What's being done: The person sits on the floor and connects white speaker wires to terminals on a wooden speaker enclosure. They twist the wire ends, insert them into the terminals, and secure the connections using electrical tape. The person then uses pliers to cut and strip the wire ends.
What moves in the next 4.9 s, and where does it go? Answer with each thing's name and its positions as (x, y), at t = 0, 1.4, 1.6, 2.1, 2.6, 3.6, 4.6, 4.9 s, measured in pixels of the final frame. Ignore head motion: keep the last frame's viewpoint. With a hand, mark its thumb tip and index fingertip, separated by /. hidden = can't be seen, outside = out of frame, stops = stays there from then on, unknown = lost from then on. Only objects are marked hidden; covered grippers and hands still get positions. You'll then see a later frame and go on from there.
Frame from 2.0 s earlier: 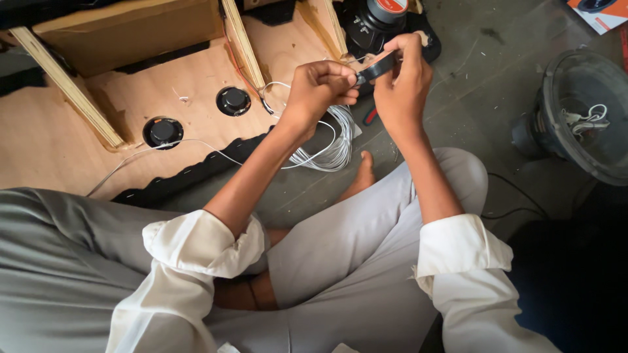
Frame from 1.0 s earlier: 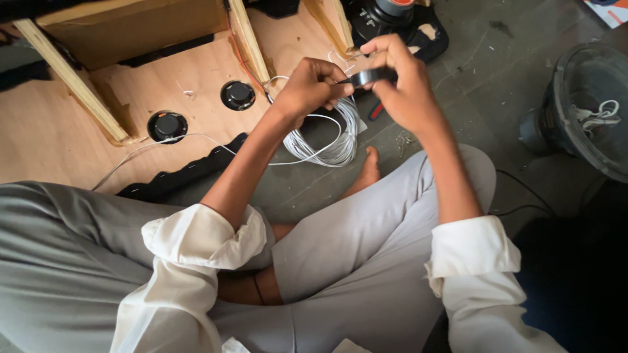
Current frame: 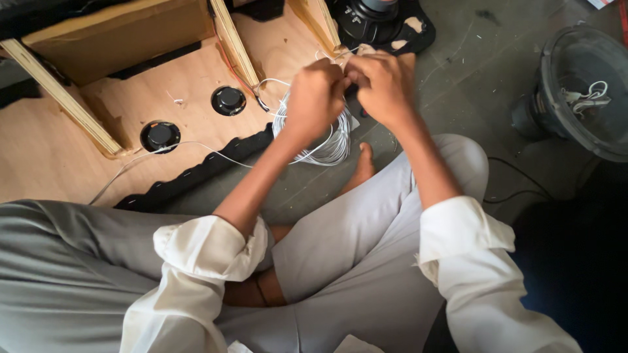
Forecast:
black electrical tape roll: (359, 73) (388, 120) stops
white speaker wire: (275, 80) (275, 80) (291, 72) (332, 51) (336, 51) (330, 45) stops
piece of black tape: hidden (349, 48) (346, 35) (339, 3) outside (344, 17) outside (335, 48)
left hand: (343, 81)/(343, 75) (333, 49)/(349, 50) (316, 28)/(307, 8) (332, 55)/(332, 50) (335, 47)/(336, 51) (329, 39)/(336, 43) (331, 44)/(336, 51) (327, 40)/(325, 44)
right hand: (359, 74)/(350, 72) (350, 55)/(350, 58) (399, 13)/(397, 10) (347, 51)/(344, 5) (349, 47)/outside (345, 28)/(344, 24) (344, 37)/(344, 5) (343, 43)/(338, 41)

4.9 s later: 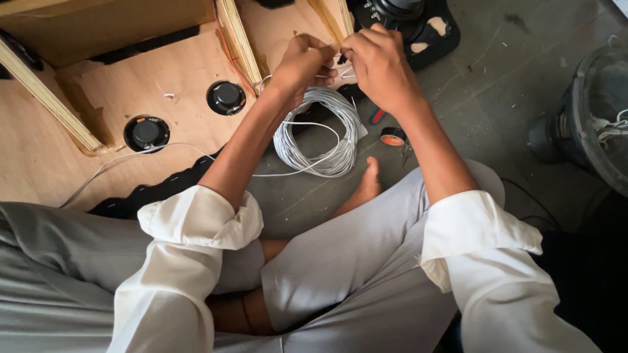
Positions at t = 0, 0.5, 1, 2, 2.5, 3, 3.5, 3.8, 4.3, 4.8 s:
white speaker wire: (336, 56) (337, 62) (341, 60) (347, 49) (347, 49) (345, 49) (345, 53) (344, 59) (336, 59) (353, 38)
piece of black tape: (342, 58) (347, 59) (354, 50) (358, 49) (360, 49) (357, 44) (357, 47) (357, 49) (352, 50) (362, 28)
left hand: (335, 47)/(333, 51) (338, 53)/(342, 60) (341, 53)/(344, 56) (347, 48)/(342, 47) (350, 48)/(352, 55) (346, 46)/(350, 54) (346, 53)/(343, 59) (343, 58)/(331, 60) (338, 56)/(336, 62) (353, 30)/(356, 43)
right hand: (351, 53)/(347, 50) (340, 72)/(353, 43) (362, 41)/(360, 44) (358, 48)/(356, 44) (353, 56)/(357, 30) (365, 44)/(370, 38) (370, 39)/(367, 36) (371, 37)/(372, 35) (354, 60)/(355, 36) (369, 24)/(368, 30)

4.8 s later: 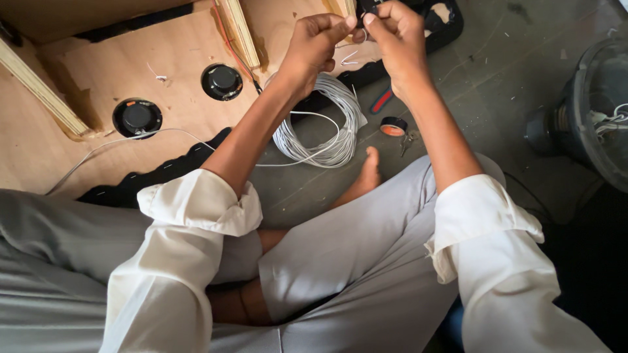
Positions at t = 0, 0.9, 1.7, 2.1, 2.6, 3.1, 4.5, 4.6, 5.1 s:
white speaker wire: (351, 31) (346, 42) (346, 46) (348, 40) (345, 44) (344, 47) stops
piece of black tape: (360, 22) hidden (361, 43) (361, 37) (353, 40) hidden (359, 43) stops
left hand: (351, 23)/(353, 37) (348, 34)/(344, 38) (347, 36)/(350, 46) (348, 37)/(351, 39) (341, 34)/(343, 45) (347, 37)/(337, 32) (351, 46)/(350, 52) stops
right hand: (367, 17)/(366, 23) (360, 36)/(363, 33) (357, 47)/(366, 33) (372, 29)/(367, 31) (361, 31)/(355, 11) (359, 40)/(359, 39) (369, 36)/(366, 32) stops

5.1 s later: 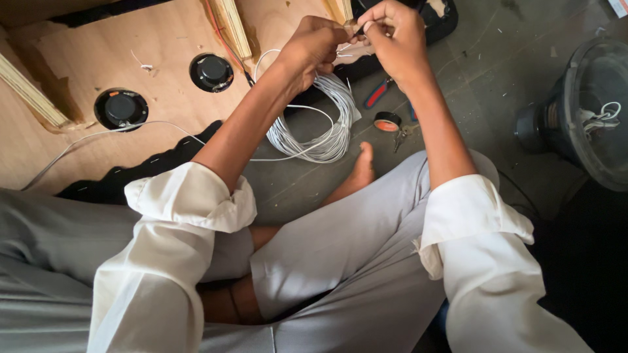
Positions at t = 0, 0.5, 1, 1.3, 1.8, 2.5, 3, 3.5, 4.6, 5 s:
white speaker wire: (345, 37) (353, 32) (344, 38) (345, 34) (344, 39) (356, 37) (351, 38) (351, 46) (359, 38) (358, 38)
left hand: (350, 33)/(350, 42) (359, 35)/(356, 35) (342, 22)/(344, 29) (351, 28)/(347, 27) (345, 28)/(349, 36) (351, 35)/(356, 39) (351, 28)/(347, 26) (346, 39)/(348, 48) (355, 36)/(353, 37) (352, 36)/(352, 35)
right hand: (367, 24)/(363, 22) (367, 23)/(363, 2) (359, 31)/(362, 31) (363, 25)/(365, 26) (365, 32)/(364, 27) (372, 27)/(371, 10) (367, 34)/(366, 36) (357, 49)/(364, 40) (368, 43)/(368, 40) (369, 39)/(366, 38)

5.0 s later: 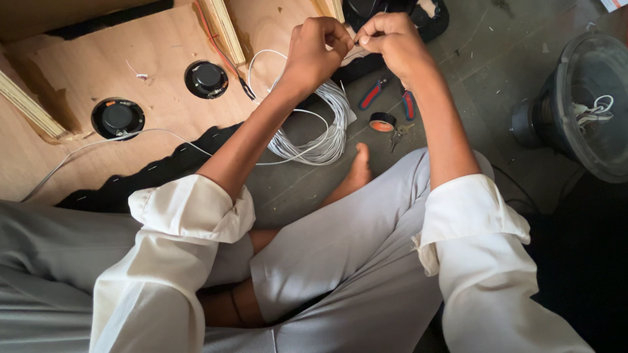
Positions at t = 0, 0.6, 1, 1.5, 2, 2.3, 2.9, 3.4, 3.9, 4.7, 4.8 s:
black electrical tape roll: (382, 123) (382, 123) (382, 123) (382, 123) (382, 123) (386, 128) (366, 119) (353, 128) (367, 124) (346, 114) (344, 111)
white speaker wire: (349, 43) (345, 41) (350, 47) (348, 50) (342, 46) (340, 53) (332, 67) (321, 84) stops
piece of black tape: hidden hidden (358, 46) (354, 45) (350, 45) (348, 54) (343, 62) (337, 72) stops
left hand: (345, 42)/(344, 41) (350, 42)/(348, 37) (344, 45)/(345, 46) (344, 49)/(343, 50) (341, 38)/(337, 49) (339, 37)/(335, 51) (354, 99)/(335, 86) (338, 133)/(329, 128) (257, 73)/(253, 73) (323, 111)/(311, 109) (321, 112)/(310, 111)
right hand: (362, 43)/(358, 43) (361, 45)/(359, 43) (364, 41)/(364, 29) (357, 51)/(361, 47) (376, 37)/(374, 37) (389, 138)/(385, 125) (352, 123)/(362, 78) (342, 123)/(358, 91) (356, 117)/(369, 94) (340, 127)/(344, 95) (341, 126)/(343, 94)

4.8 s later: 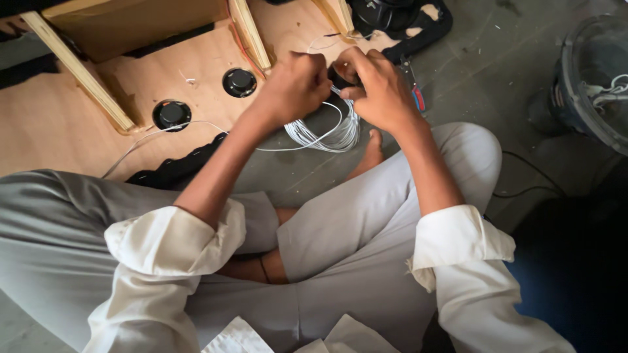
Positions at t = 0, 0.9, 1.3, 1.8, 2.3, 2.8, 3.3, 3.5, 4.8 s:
black electrical tape roll: (343, 76) (343, 89) (349, 98) hidden hidden hidden (388, 120) stops
white speaker wire: (316, 40) (316, 40) (316, 40) (316, 40) (316, 40) (316, 40) (316, 40) (316, 40) (332, 56)
piece of black tape: hidden hidden hidden hidden hidden (360, 71) (348, 58) (346, 51) outside
left hand: (327, 84)/(318, 84) (334, 97)/(326, 83) (338, 96)/(332, 85) (337, 98)/(335, 98) (347, 112)/(352, 89) (348, 75)/(356, 83) (326, 52)/(347, 60) (335, 51)/(342, 50) (330, 55)/(329, 55)
right hand: (345, 94)/(344, 63) (342, 100)/(343, 76) (353, 97)/(343, 94) (345, 94)/(344, 100) (355, 82)/(353, 82) (389, 101)/(403, 73) (347, 66)/(348, 70) (350, 60)/(353, 61) (344, 52)/outside

